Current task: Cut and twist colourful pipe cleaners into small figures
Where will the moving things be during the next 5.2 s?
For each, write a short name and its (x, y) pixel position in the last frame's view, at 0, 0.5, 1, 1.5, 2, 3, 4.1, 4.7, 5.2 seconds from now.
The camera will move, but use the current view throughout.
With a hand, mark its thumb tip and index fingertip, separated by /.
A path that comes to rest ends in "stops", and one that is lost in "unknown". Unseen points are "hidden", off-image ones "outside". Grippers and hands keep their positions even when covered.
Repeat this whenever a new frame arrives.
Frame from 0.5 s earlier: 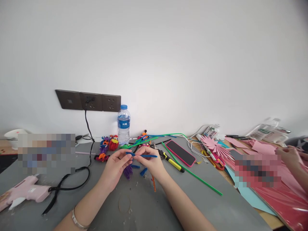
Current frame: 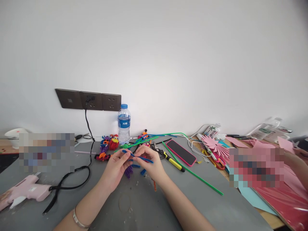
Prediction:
blue pipe cleaner: (139, 157) (138, 156) (139, 161) (138, 160) (138, 156) (134, 157) (138, 164) (136, 159) (135, 157)
left hand: (131, 152)/(129, 153) (132, 153)/(128, 153) (140, 164)/(135, 166) (138, 161)/(137, 162) (137, 161)/(136, 160) (132, 153)/(129, 153) (139, 165)/(137, 167) (137, 163)/(137, 162) (134, 159)/(135, 159)
right hand: (133, 158)/(137, 159) (135, 158)/(136, 158) (137, 162)/(138, 161) (139, 160)/(140, 158) (138, 156)/(139, 157) (140, 155)/(134, 159) (137, 161)/(139, 159) (138, 156)/(139, 160) (136, 156)/(140, 159)

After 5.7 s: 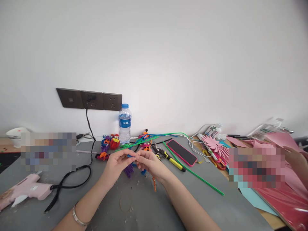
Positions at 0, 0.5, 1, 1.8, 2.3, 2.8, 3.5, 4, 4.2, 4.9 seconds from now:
blue pipe cleaner: (131, 156) (127, 154) (119, 146) (128, 153) (130, 155) (129, 154) (132, 157) (132, 154) (132, 152) (131, 154)
blue pipe cleaner: hidden hidden hidden (153, 137) (151, 150) (151, 153) (151, 154) (153, 155) (156, 150) (153, 156)
left hand: (135, 157)/(135, 156) (130, 152)/(123, 151) (124, 146)/(120, 144) (133, 153)/(130, 152) (135, 157)/(133, 153) (134, 155)/(132, 153) (134, 159)/(133, 156) (131, 154)/(129, 155) (130, 152)/(128, 154) (133, 156)/(132, 153)
right hand: (135, 156)/(137, 161) (135, 154)/(135, 160) (139, 159)/(133, 159) (146, 146)/(146, 146) (136, 154)/(138, 155) (135, 155)/(138, 156) (135, 155)/(139, 159) (138, 153)/(139, 157) (143, 148)/(144, 152) (136, 156)/(138, 158)

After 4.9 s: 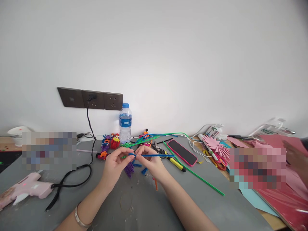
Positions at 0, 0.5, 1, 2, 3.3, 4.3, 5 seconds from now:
blue pipe cleaner: (131, 154) (133, 155) (133, 157) (138, 167) stops
blue pipe cleaner: (153, 155) (151, 153) (149, 152) (148, 153) (146, 156) (146, 152) (141, 160)
left hand: (133, 155)/(133, 152) (132, 151)/(131, 151) (133, 153)/(132, 151) (136, 156)/(130, 152) (144, 168)/(140, 174) (136, 159)/(134, 165) (132, 153)/(129, 153)
right hand: (136, 156)/(139, 158) (138, 156)/(138, 156) (140, 157)/(138, 159) (143, 160)/(143, 161) (144, 159)/(144, 160) (142, 153)/(146, 153) (138, 157)/(141, 161)

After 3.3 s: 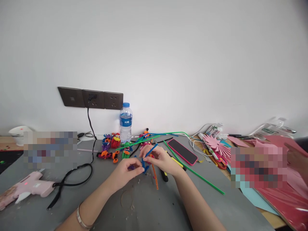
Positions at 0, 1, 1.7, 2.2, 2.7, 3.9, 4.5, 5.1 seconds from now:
blue pipe cleaner: (147, 155) (146, 151) (142, 159) (140, 157) (139, 154) stops
left hand: (144, 167)/(140, 173) (136, 158)/(134, 164) (132, 152)/(129, 152) (132, 150)/(129, 152) (137, 156)/(131, 157) (138, 156)/(137, 160) (134, 158)/(135, 161) (131, 158)/(131, 162)
right hand: (144, 159)/(145, 159) (142, 152)/(146, 152) (139, 156)/(141, 160) (137, 157)/(135, 157) (139, 154)/(139, 156) (138, 155)/(140, 154) (139, 151)/(143, 152) (139, 152)/(139, 152)

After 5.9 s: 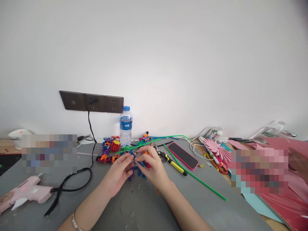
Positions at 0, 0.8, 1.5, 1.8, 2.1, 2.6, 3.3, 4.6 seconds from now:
blue pipe cleaner: (136, 160) (135, 157) (140, 163) (140, 162) (138, 160) (136, 158) (134, 160) (137, 169)
left hand: (134, 156)/(133, 156) (136, 157)/(132, 161) (140, 166)/(141, 170) (139, 164)/(140, 166) (137, 162)/(139, 166) (135, 158)/(135, 159) (137, 162)/(134, 163) (134, 162)/(135, 155)
right hand: (138, 160)/(136, 163) (140, 158)/(139, 160) (139, 161)/(140, 161) (140, 157)/(141, 158) (139, 158)/(141, 159) (138, 159)/(139, 161) (144, 155)/(139, 152) (156, 147)/(149, 144)

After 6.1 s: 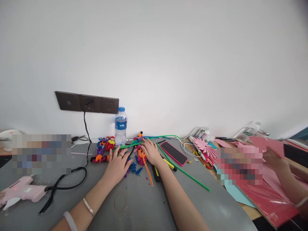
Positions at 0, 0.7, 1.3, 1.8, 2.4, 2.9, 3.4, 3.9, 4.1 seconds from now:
blue pipe cleaner: (156, 137) (156, 137) (157, 139) (156, 139) (156, 140) (156, 141) (169, 143) (168, 148) (164, 148)
long green pipe cleaner: (144, 141) (144, 141) (149, 140) (149, 135) (137, 145) (139, 146) (154, 133) (152, 141) (150, 142)
left hand: (131, 160)/(132, 154) (130, 160)/(130, 154) (129, 160)/(130, 155) (129, 158)/(132, 150) (122, 150)/(124, 149) (123, 152)/(127, 152) (122, 150)/(125, 153) (123, 151)/(125, 154) (120, 150)/(122, 156)
right hand: (142, 146)/(139, 147) (141, 145)/(139, 146) (155, 141)/(151, 136) (155, 139)/(150, 137) (154, 138)/(148, 139) (147, 145)/(143, 144) (170, 132)/(168, 133) (166, 134)/(165, 138) (163, 135)/(162, 139)

